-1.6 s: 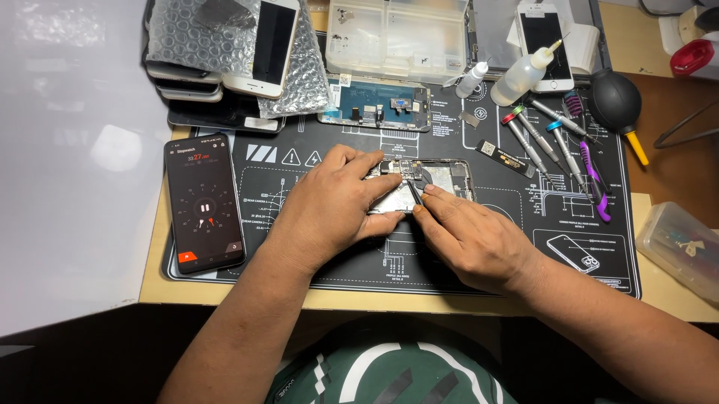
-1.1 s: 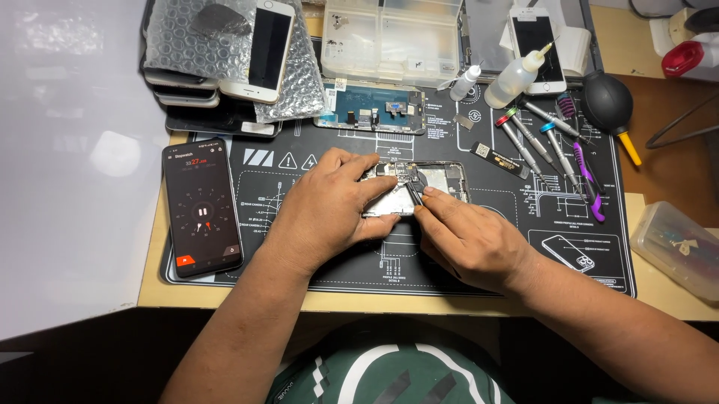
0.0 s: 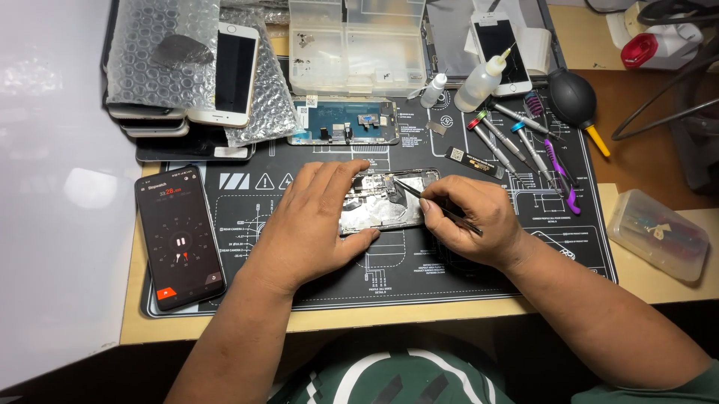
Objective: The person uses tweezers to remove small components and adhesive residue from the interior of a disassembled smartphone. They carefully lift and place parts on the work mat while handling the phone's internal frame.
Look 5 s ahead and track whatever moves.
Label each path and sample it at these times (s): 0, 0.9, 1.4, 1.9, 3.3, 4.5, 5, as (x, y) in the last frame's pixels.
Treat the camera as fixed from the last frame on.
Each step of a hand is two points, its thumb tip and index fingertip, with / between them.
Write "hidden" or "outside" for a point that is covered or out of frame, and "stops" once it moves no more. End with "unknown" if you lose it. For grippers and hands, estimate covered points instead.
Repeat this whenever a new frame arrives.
opened smartphone chassis: (384, 201) (384, 201) (384, 201) (384, 201) (398, 216) (403, 221) (403, 221)
black tweezers: (439, 208) (450, 211) (481, 176) (497, 165) (424, 217) (387, 116) (459, 146)
left hand: (372, 234)/(367, 162) (372, 234)/(367, 160) (366, 244)/(347, 142) (369, 243)/(350, 148) (360, 232)/(357, 159) (355, 233)/(337, 210) (352, 220)/(338, 185)
right hand: (424, 198)/(423, 196) (435, 203)/(436, 205) (464, 173)/(461, 164) (483, 180)/(479, 154) (408, 221)/(398, 206) (378, 120)/(372, 112) (441, 149)/(430, 140)

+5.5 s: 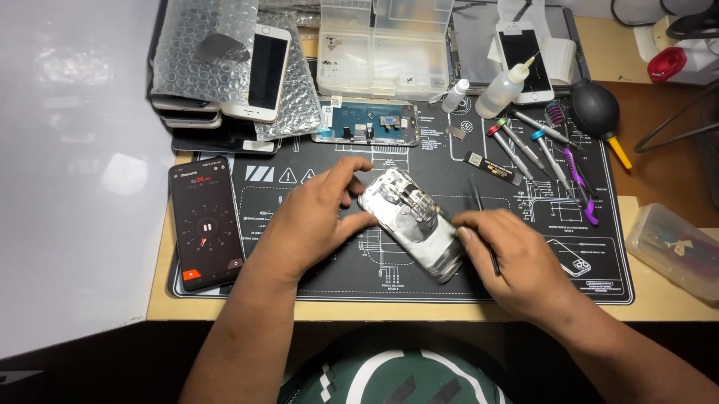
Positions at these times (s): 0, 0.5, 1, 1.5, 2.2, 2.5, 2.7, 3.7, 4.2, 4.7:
opened smartphone chassis: (411, 224) (403, 241) (402, 242) (402, 242) (402, 242) (402, 242) (402, 242) (402, 240) stops
black tweezers: (484, 224) (487, 219) (490, 205) (470, 159) (477, 177) (476, 183) (475, 184) (461, 179) (464, 183) (465, 189)
left hand: (368, 224)/(368, 170) (368, 213)/(373, 176) (375, 222)/(376, 172) (376, 221)/(376, 168) (376, 221)/(373, 167) (382, 225)/(371, 163) (383, 232)/(374, 163) (378, 245)/(371, 187) (372, 234)/(368, 182) (350, 213)/(361, 177)
right hand: (464, 232)/(453, 224) (484, 233)/(461, 223) (480, 211)/(467, 182) (445, 168)/(435, 160) (460, 178)/(449, 172) (458, 190)/(449, 176) (459, 193)/(450, 177) (460, 198)/(446, 184) (467, 191)/(450, 179) (466, 199)/(449, 190)

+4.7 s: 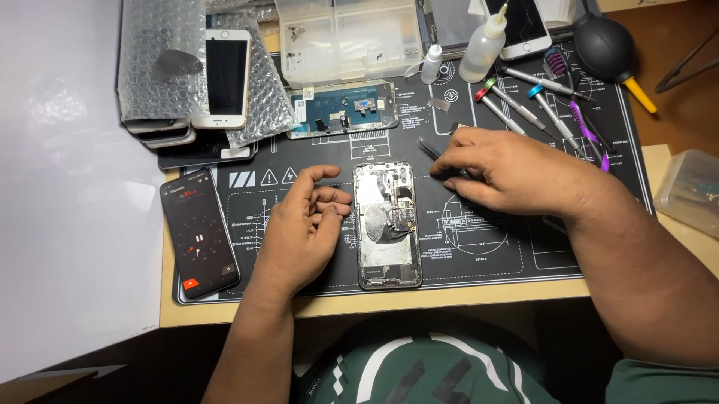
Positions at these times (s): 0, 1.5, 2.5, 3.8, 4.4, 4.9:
left hand: (329, 211)/(337, 172) (375, 234)/(347, 158) stops
right hand: (453, 180)/(434, 172) (405, 224)/(438, 213) (401, 209)/(402, 202) (395, 202)/(401, 195) (406, 201)/(394, 195) (411, 202)/(395, 192)

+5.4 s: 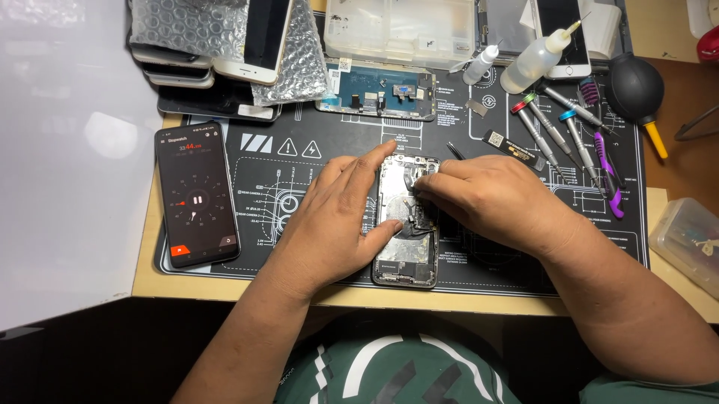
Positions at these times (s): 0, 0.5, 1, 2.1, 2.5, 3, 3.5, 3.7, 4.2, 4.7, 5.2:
right hand: (430, 195)/(423, 184) (445, 193)/(433, 192) (435, 193)/(437, 199) (428, 179)/(438, 169) (439, 171)/(444, 181) (434, 224)/(454, 217) (429, 232)/(446, 224) (428, 229)/(446, 225) (430, 227)/(447, 235) (429, 233)/(435, 247) (426, 228)/(426, 230)

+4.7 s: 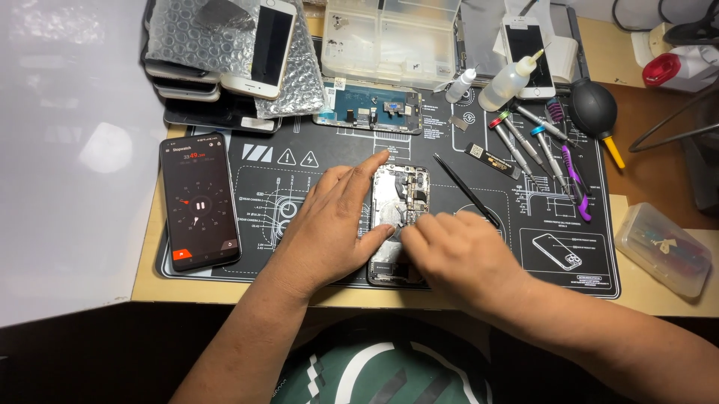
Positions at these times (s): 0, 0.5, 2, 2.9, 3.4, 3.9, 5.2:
opened smartphone chassis: (399, 226) (399, 226) (399, 244) (398, 245) (400, 252) (401, 252) (407, 213)
left hand: (390, 231)/(384, 153) (389, 232)/(383, 154) (396, 238)/(390, 167) (396, 239)/(390, 167) (397, 248)/(388, 188) (394, 241)/(398, 180) (384, 218)/(385, 178)
right hand: (421, 234)/(426, 247) (417, 228)/(417, 231) (431, 247)/(422, 239) (416, 249)/(411, 240) (426, 271)/(430, 249) (399, 320)/(437, 282) (420, 203)/(424, 190)

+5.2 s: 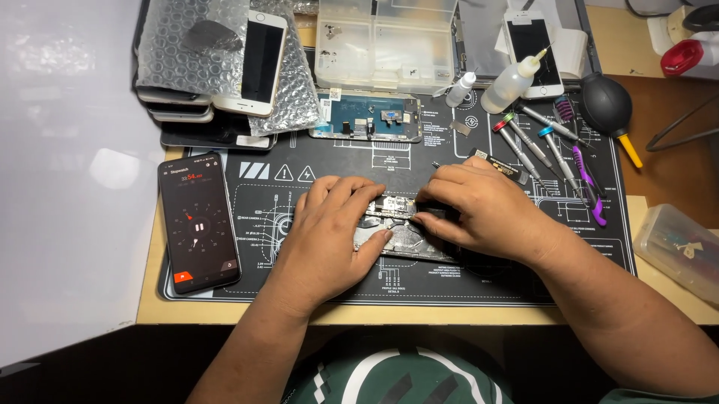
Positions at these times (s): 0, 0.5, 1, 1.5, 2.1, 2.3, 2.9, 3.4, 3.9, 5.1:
opened smartphone chassis: (407, 227) (405, 225) (404, 225) (402, 224) (401, 226) (401, 226) (404, 227) (413, 205) stops
black tweezers: (466, 193) (466, 193) (466, 193) (466, 193) (466, 193) (466, 193) (466, 193) (476, 189) (423, 251) (391, 262)
left hand: (383, 234)/(383, 192) (374, 222)/(370, 204) (361, 217)/(367, 204) (365, 222)/(367, 200) (364, 228)/(343, 149) (364, 228)/(348, 149) (387, 261)/(372, 162) (412, 253)/(376, 164) (381, 254)/(360, 150) (374, 252)/(357, 150)
right hand: (420, 216)/(424, 202) (414, 224)/(419, 214) (413, 215)/(415, 207) (406, 227)/(404, 211) (414, 223)/(411, 208) (415, 225)/(408, 209) (493, 182)/(492, 170) (478, 168)/(489, 165) (426, 244)/(418, 221) (386, 257)/(376, 235)

